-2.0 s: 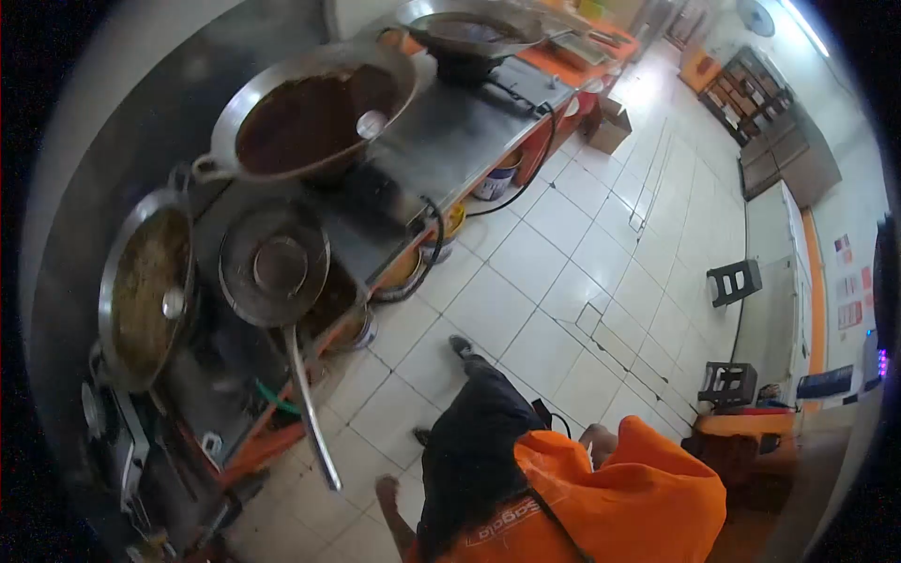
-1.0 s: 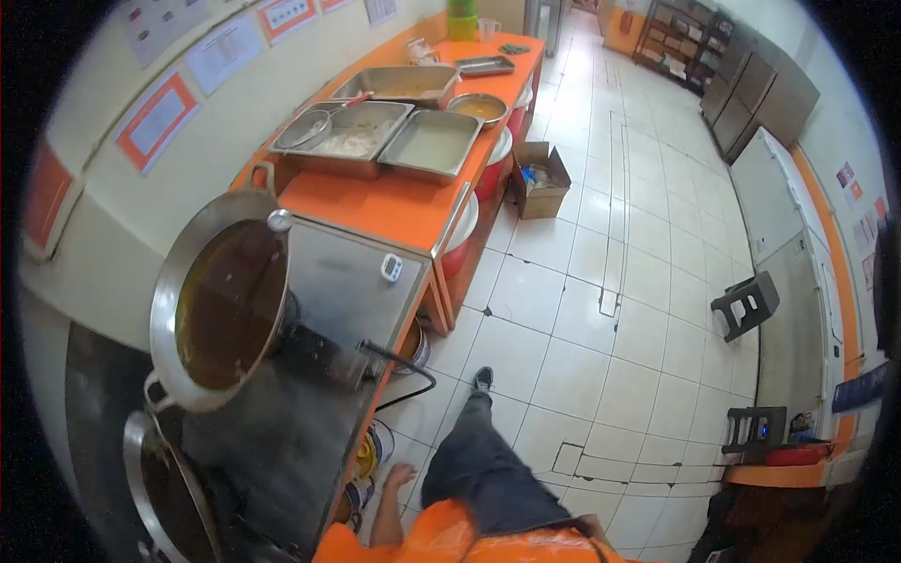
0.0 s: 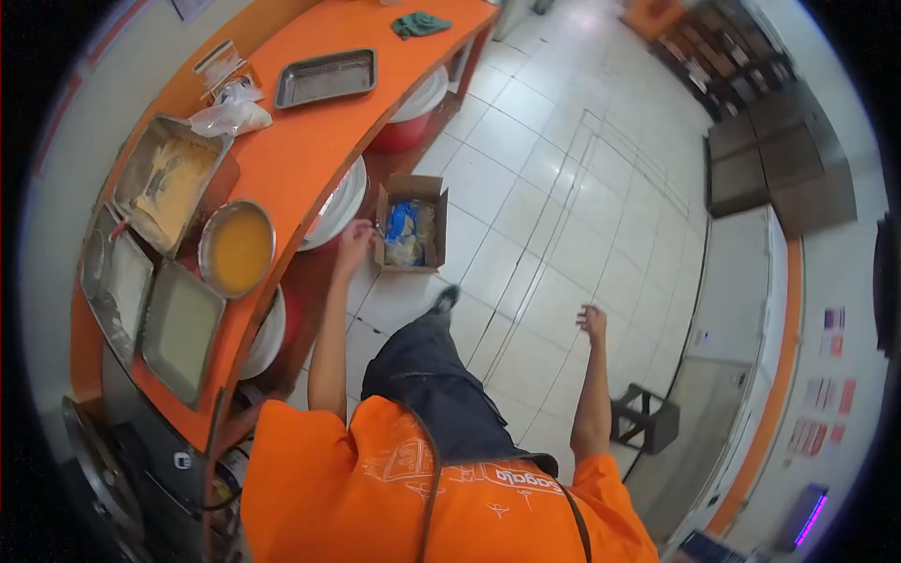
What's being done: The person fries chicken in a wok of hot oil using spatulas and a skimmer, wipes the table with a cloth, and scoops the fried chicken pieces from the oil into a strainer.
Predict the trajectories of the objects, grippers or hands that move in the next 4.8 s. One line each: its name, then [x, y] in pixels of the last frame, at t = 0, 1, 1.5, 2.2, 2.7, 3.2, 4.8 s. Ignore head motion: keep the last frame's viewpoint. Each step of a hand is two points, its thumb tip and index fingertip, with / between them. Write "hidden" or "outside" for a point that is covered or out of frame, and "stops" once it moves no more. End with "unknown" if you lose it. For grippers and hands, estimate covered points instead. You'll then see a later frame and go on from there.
green cloth: [420, 24] [409, 22] [420, 45] [485, 432] outside outside outside
empty rectangular steel tray: [327, 79] [326, 38] [322, 36] [322, 36] [322, 36] hidden hidden
left hand: [369, 233]/[369, 229] [315, 52]/[311, 57] [383, 59]/[365, 60] [510, 485]/[500, 506] outside outside outside
right hand: [586, 310]/[580, 310] [405, 15]/[405, 12] [410, 24]/[408, 36] [452, 426]/[444, 438] outside outside unknown

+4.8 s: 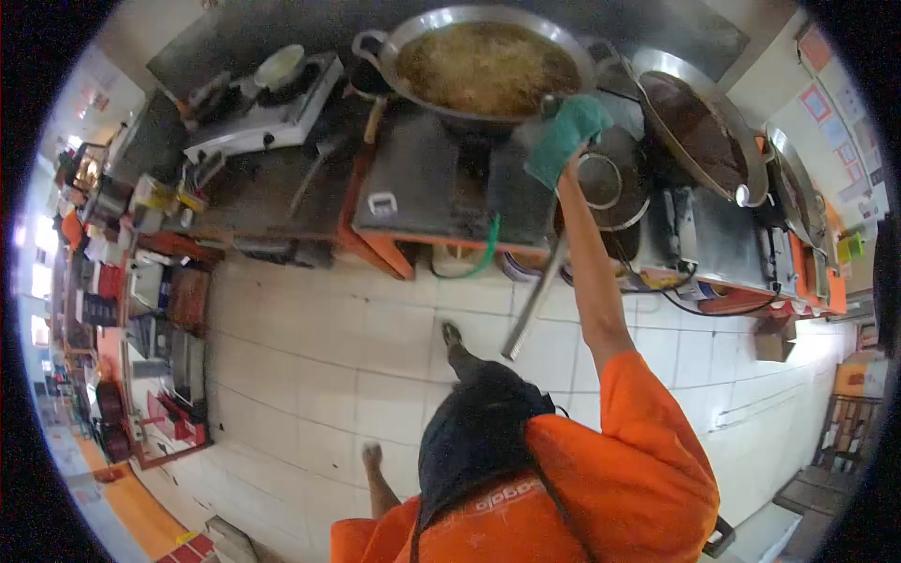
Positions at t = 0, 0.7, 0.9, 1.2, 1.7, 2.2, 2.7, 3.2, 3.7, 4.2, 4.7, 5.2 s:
green cloth: [566, 138] [556, 125] [571, 137] [575, 155] [596, 188] [701, 210] [703, 171] [726, 200] [742, 276] [724, 236] stops
left hand: [382, 446]/[377, 448] [349, 345]/[355, 347] [353, 355]/[358, 358] [356, 397]/[361, 399] [346, 367]/[351, 368] [369, 384]/[372, 385] [399, 377]/[400, 378] [393, 385]/[394, 386] [400, 336]/[404, 338] [464, 233]/[468, 237] [473, 243]/[458, 231] [519, 277]/[527, 267]
right hand: [556, 129]/[560, 125] [554, 130]/[560, 132] [577, 138]/[582, 140] [587, 161]/[590, 164] [626, 182]/[633, 183] [713, 205]/[717, 207] [705, 171]/[708, 179] [732, 200]/[738, 197] [752, 278]/[751, 280] [625, 356]/[625, 351] [633, 287]/[644, 280] [622, 263]/[627, 254]

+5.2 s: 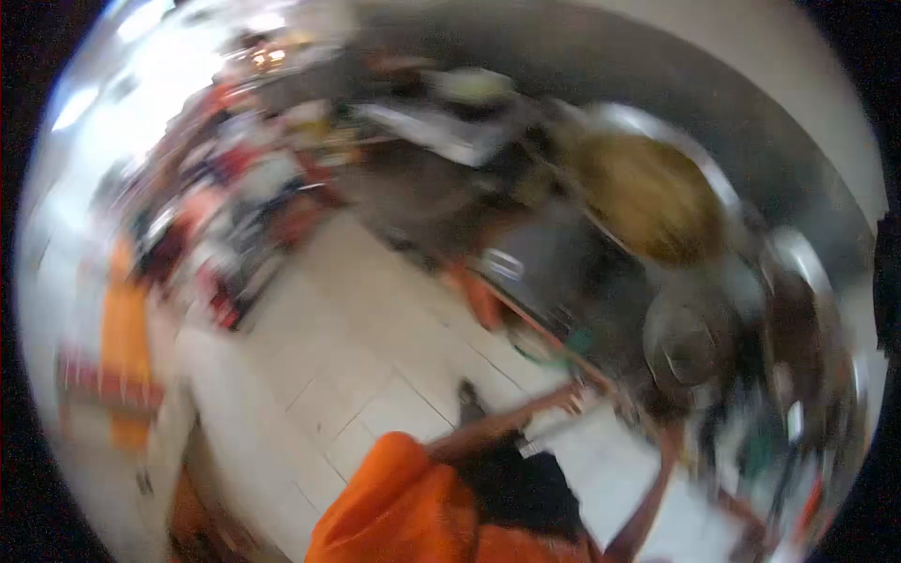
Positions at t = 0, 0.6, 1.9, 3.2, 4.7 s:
small wire skimmer: [690, 345] [689, 353] [713, 383] stops
slotted metal spatula: hidden hidden [685, 435] [737, 380] [780, 365]
left hand: [574, 397]/[586, 392] [610, 415]/[600, 419] [600, 418]/[591, 420] [588, 396]/[581, 391] [589, 408]/[583, 397]
right hand: [661, 435]/[670, 430] [645, 412]/[641, 416] [678, 453]/[679, 465] [695, 462]/[700, 457] [697, 449]/[700, 448]

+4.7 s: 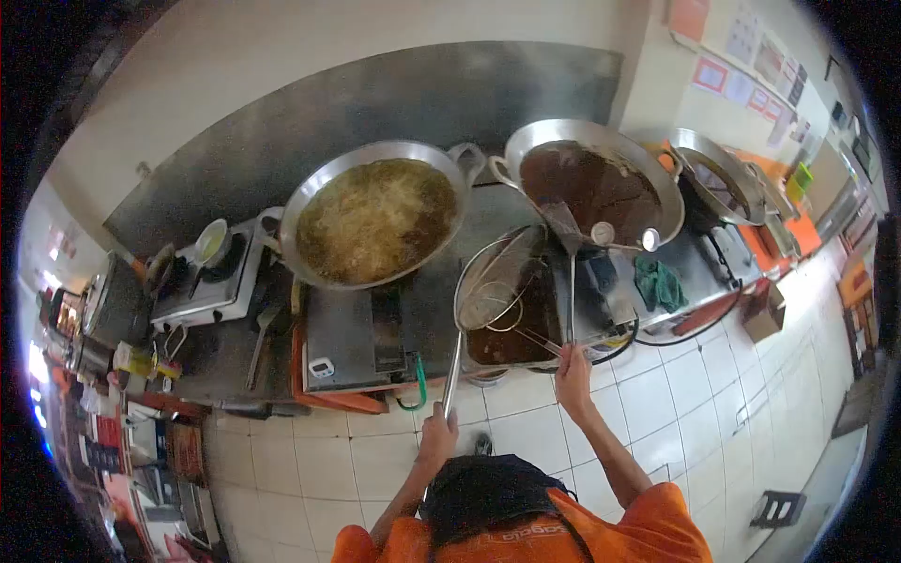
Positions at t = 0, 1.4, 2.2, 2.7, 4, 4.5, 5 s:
large long-handled mesh strainer: [500, 277] [452, 310] [465, 307] [464, 307] [457, 310] [463, 307] [463, 300]
slotted metal spatula: [565, 229] [382, 217] [382, 235] [338, 243] [380, 168] [420, 188] [385, 199]
batch of battered chicken pieces: [376, 220] [351, 226] [326, 231] [317, 232] [340, 223] [346, 220] [340, 225]
left hand: [454, 410]/[444, 407] [421, 401]/[414, 411] [447, 402]/[443, 415] [448, 402]/[444, 416] [441, 405]/[437, 419] [447, 403]/[443, 416] [450, 401]/[446, 416]
right hand: [566, 352]/[567, 349] [396, 219]/[405, 214] [406, 196]/[423, 174] [339, 240]/[356, 233] [431, 157]/[448, 150] [440, 180]/[453, 170] [397, 191]/[401, 185]

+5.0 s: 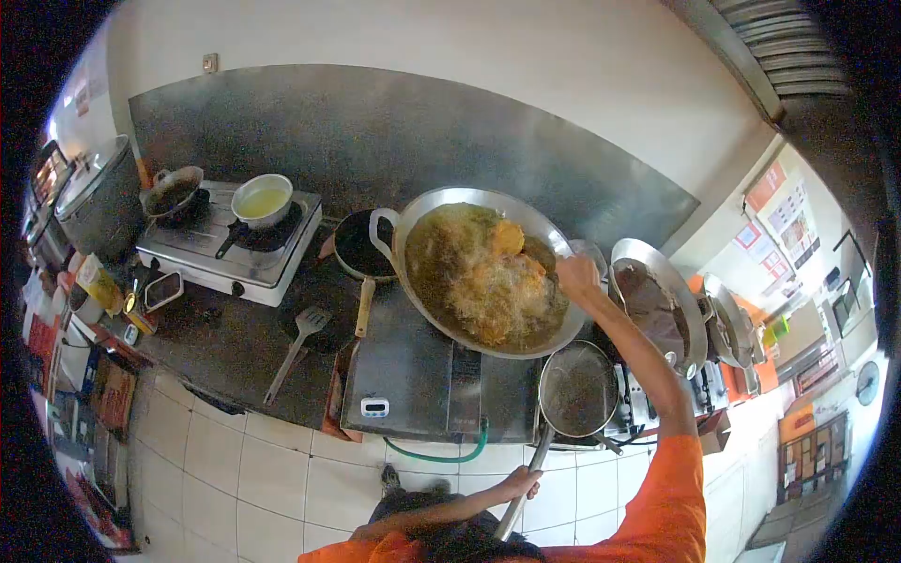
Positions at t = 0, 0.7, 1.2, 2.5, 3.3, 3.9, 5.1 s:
slotted metal spatula: [545, 274] [543, 233] [548, 283] [579, 321] [533, 291] [534, 322] [554, 297]
right hand: [562, 274]/[567, 269] [599, 274]/[601, 271] [567, 282]/[575, 275] [610, 310]/[618, 298] [550, 297]/[562, 299] [566, 323]/[585, 323] [588, 290]/[599, 282]

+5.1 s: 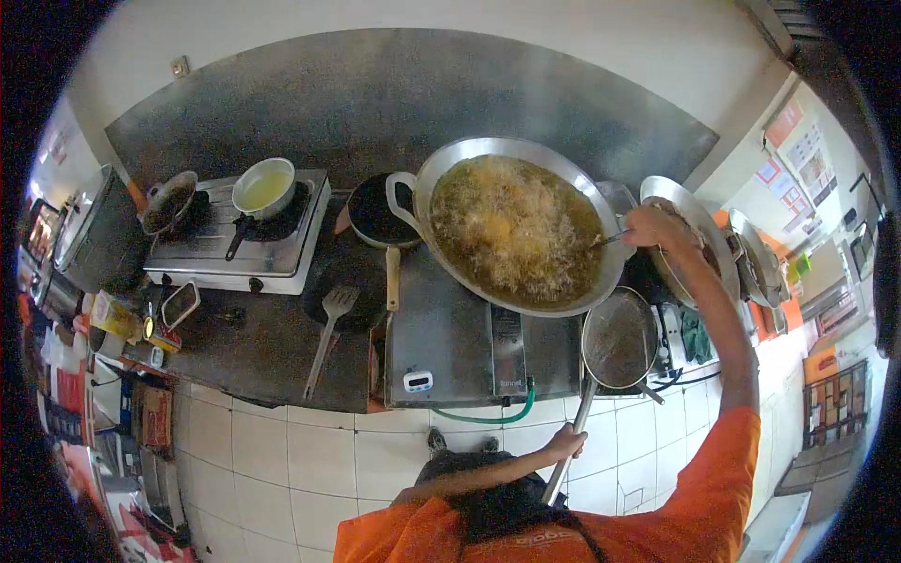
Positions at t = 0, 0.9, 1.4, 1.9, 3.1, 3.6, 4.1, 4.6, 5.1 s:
slotted metal spatula: [591, 246] [569, 239] [547, 267] [600, 237] [499, 166] [539, 180] [597, 213] [582, 248] [580, 221]
batch of battered chicken pieces: [507, 228] [507, 226] [505, 228] [513, 230] [502, 230] [508, 231] [521, 235] stops
right hand: [625, 237]/[636, 228] [591, 242]/[605, 235] [592, 261]/[604, 261] [656, 235]/[666, 227] [562, 153]/[555, 148] [619, 183]/[614, 175] [672, 225]/[683, 218] [598, 248]/[611, 243] [605, 223]/[616, 219]

